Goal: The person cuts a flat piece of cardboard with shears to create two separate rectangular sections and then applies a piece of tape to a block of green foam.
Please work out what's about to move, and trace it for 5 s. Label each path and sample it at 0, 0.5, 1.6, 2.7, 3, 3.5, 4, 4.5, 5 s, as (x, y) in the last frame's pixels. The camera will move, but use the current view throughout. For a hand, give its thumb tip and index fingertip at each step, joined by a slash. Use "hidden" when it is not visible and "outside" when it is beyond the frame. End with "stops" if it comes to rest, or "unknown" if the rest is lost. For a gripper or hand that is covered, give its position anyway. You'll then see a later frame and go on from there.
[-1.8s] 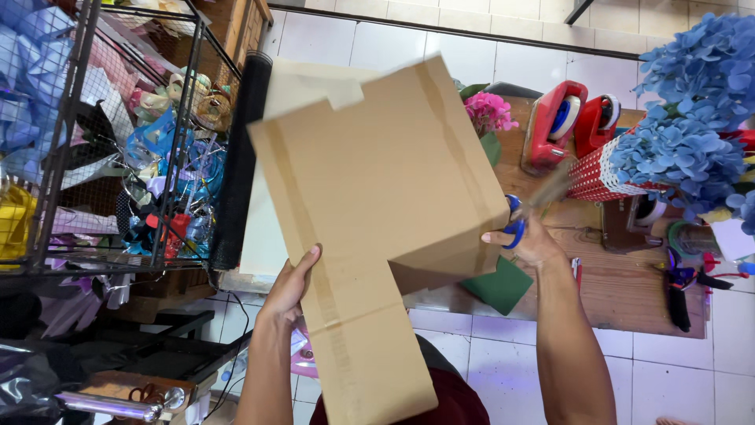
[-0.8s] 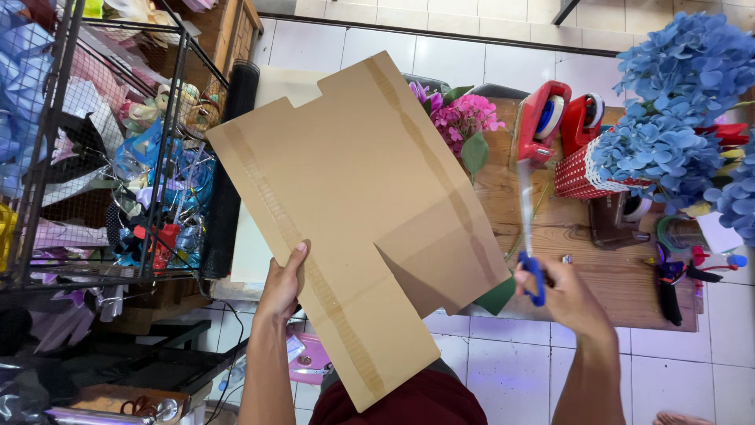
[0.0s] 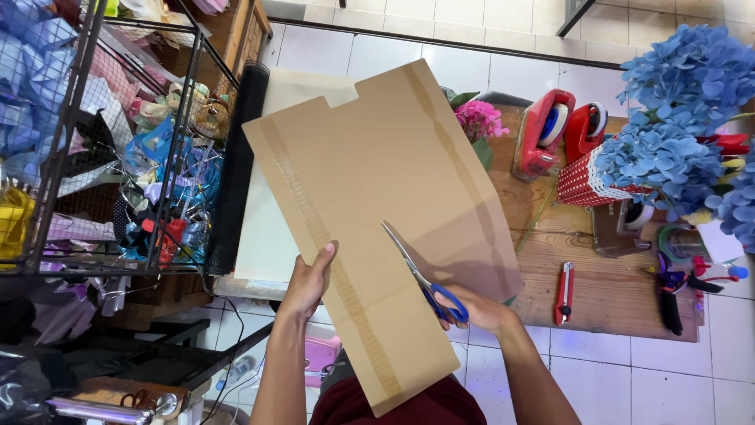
flat brown cardboard sheet: (377, 218) (378, 223) (383, 232) (380, 235) (380, 235) (381, 237) stops
left hand: (332, 239)/(322, 249) (337, 234)/(330, 240) (340, 241)/(330, 251) (339, 238)/(330, 248) (338, 240)/(330, 249) (340, 253)/(345, 243) (344, 252)/(341, 246) stops
right hand: (432, 293)/(434, 317) (425, 288)/(423, 297) (427, 304)/(423, 312) (428, 302)/(438, 323) (425, 302)/(436, 325) (424, 308)/(446, 320) (424, 287)/(424, 300) (420, 290)/(427, 313) (425, 292)/(433, 311)

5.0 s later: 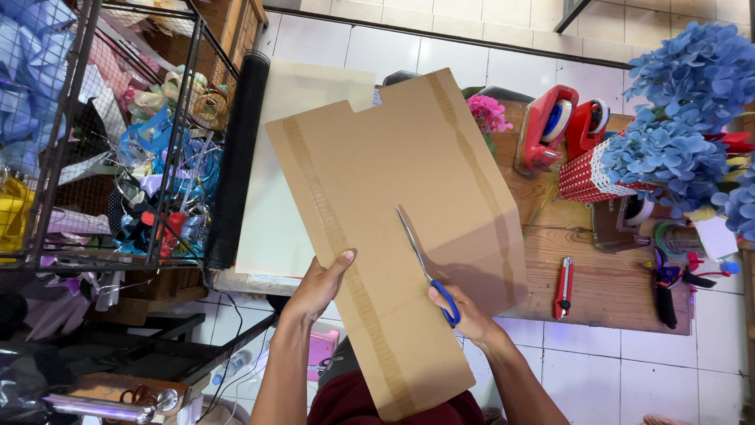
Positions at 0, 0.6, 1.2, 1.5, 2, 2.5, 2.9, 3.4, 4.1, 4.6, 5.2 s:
flat brown cardboard sheet: (392, 230) (395, 230) (397, 226) (398, 228) (396, 226) (399, 229) (405, 231) (400, 223) stops
blue-handled shears: (426, 273) (427, 274) (431, 264) (429, 266) (427, 267) (428, 272) (436, 262) (428, 257) (432, 254) (428, 255) (427, 257)
left hand: (353, 242)/(347, 243) (357, 240)/(350, 242) (361, 249)/(360, 241) (360, 250)/(358, 242) (355, 249)/(354, 241) (360, 246)/(353, 243) (365, 255)/(363, 247) (350, 226)/(365, 217) (361, 222)/(352, 231) stops
right hand: (429, 287)/(437, 306) (432, 288)/(446, 311) (433, 278)/(434, 293) (431, 279)/(435, 300) (428, 283)/(439, 305) (427, 289)/(440, 311) (430, 274)/(432, 287) (424, 268)/(428, 288) (422, 263)/(421, 277) (429, 271)/(429, 286) (425, 274)/(437, 299)

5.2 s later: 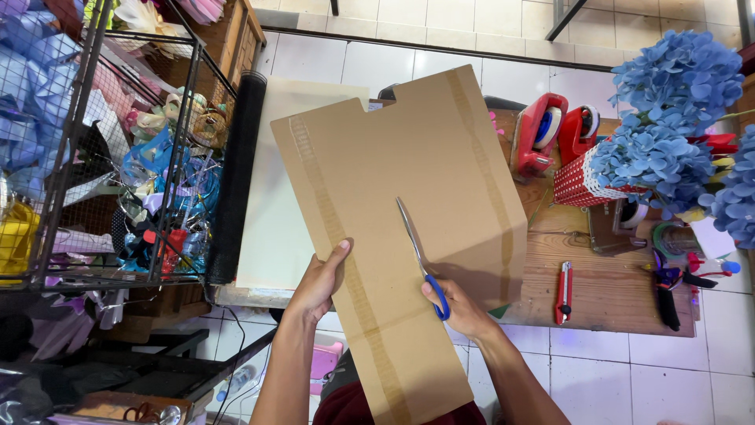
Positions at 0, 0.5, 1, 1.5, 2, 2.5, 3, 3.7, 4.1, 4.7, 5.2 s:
flat brown cardboard sheet: (395, 228) (394, 228) (400, 221) (400, 215) (399, 208) (404, 229) (375, 234) (361, 223) (351, 217) (347, 197) (352, 207)
blue-handled shears: (423, 267) (425, 266) (431, 255) (431, 247) (432, 246) (426, 253) (533, 235) (505, 169) (484, 185) (504, 133) (489, 160)
left hand: (351, 232)/(345, 241) (351, 233)/(344, 243) (354, 239)/(348, 241) (356, 228)/(350, 233) (332, 207)/(327, 215) (341, 202)/(346, 222) (304, 210)/(305, 228) (291, 219)/(300, 233) (281, 215)/(289, 229) (258, 201)/(267, 220) (273, 202)/(284, 212)
right hand: (423, 284)/(436, 308) (424, 283)/(440, 305) (421, 257)/(422, 274) (421, 261)/(423, 278) (431, 266)/(439, 293) (427, 263)/(437, 289) (537, 301)/(506, 278) (449, 193)/(487, 175) (446, 196)/(483, 183) (456, 169)/(480, 145) (457, 173)/(483, 164)

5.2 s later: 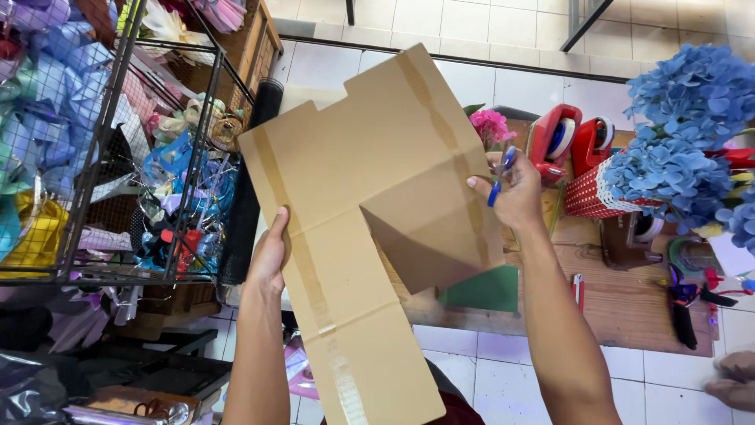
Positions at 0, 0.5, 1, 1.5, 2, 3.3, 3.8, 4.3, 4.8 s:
flat brown cardboard sheet: (363, 215) (291, 200) (345, 231) (379, 239) (401, 242) (406, 250) (409, 252) (417, 252) (417, 255)
blue-handled shears: (500, 172) (457, 290) (523, 261) (437, 286) (417, 254) (420, 262) (424, 256) (430, 250) (430, 252)
left hand: (286, 208)/(296, 218) (217, 210)/(223, 225) (269, 224)/(276, 235) (311, 216)/(317, 231) (335, 212)/(336, 230) (342, 216)/(347, 232) (348, 218)/(349, 236) (356, 221)/(357, 238) (354, 224)/(361, 240)
right hand: (468, 184)/(494, 176) (442, 294)/(475, 283) (502, 284)/(521, 282) (443, 303)/(452, 333) (414, 265)/(422, 288) (417, 275)/(428, 303) (422, 269)/(430, 296) (415, 252)/(422, 277) (425, 268)/(427, 285)

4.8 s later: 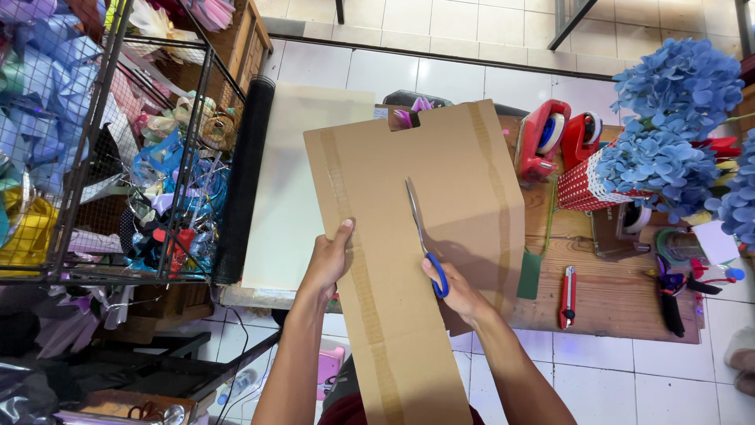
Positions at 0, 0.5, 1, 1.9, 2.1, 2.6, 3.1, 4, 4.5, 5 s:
flat brown cardboard sheet: (413, 248) (414, 248) (415, 245) (414, 246) (416, 242) (415, 242) (419, 228) (344, 196) (339, 197) (371, 213)
blue-handled shears: (425, 246) (426, 250) (427, 234) (427, 232) (426, 226) (425, 233) (427, 225) (481, 257) (528, 185) (535, 173)
left hand: (350, 218)/(357, 235) (352, 220)/(359, 237) (353, 228)/(354, 246) (350, 232)/(353, 249) (351, 231)/(354, 248) (350, 239)/(355, 256) (348, 233)/(353, 247) (253, 182)/(259, 208) (244, 191)/(249, 199) (301, 201)/(309, 213)
right hand: (420, 261)/(422, 278) (424, 265)/(433, 291) (426, 242)/(434, 267) (426, 237)/(430, 259) (429, 232)/(434, 253) (406, 239)/(406, 251) (414, 229)/(412, 250) (490, 320)/(471, 297) (475, 209)/(497, 194) (524, 161)/(506, 159)

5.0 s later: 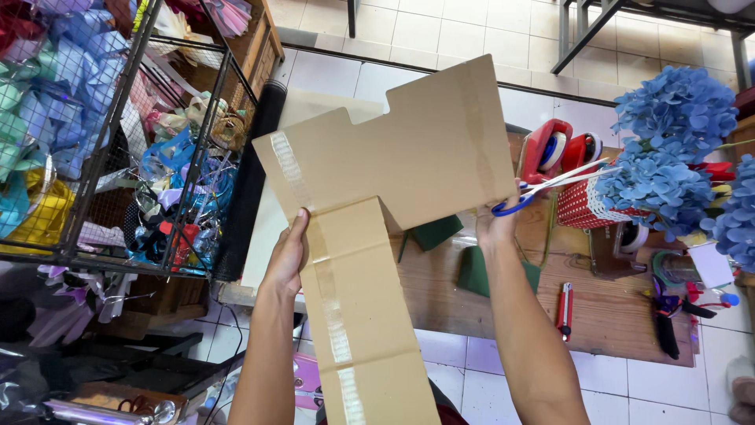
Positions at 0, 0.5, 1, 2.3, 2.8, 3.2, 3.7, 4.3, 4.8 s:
flat brown cardboard sheet: (375, 218) (381, 217) (394, 216) (408, 219) (409, 217) (410, 214) (384, 210) (396, 226) (346, 209)
blue-handled shears: (537, 189) (553, 224) (449, 267) (424, 227) (428, 222) (435, 220) (429, 241) (422, 243) (486, 282)
left hand: (309, 203)/(315, 216) (318, 196)/(313, 214) (326, 188)/(333, 205) (328, 188)/(343, 207) (332, 193)/(347, 211) (340, 184)/(350, 194) (306, 134)/(308, 150) (320, 159)/(314, 176) (249, 145)/(251, 163)
right hand: (527, 177)/(509, 174) (534, 234)/(529, 239) (460, 289)/(462, 316) (424, 247)/(430, 272) (424, 235)/(427, 262) (429, 230)/(417, 229) (441, 251)/(434, 281) (433, 252)/(421, 280) (500, 316)/(474, 325)

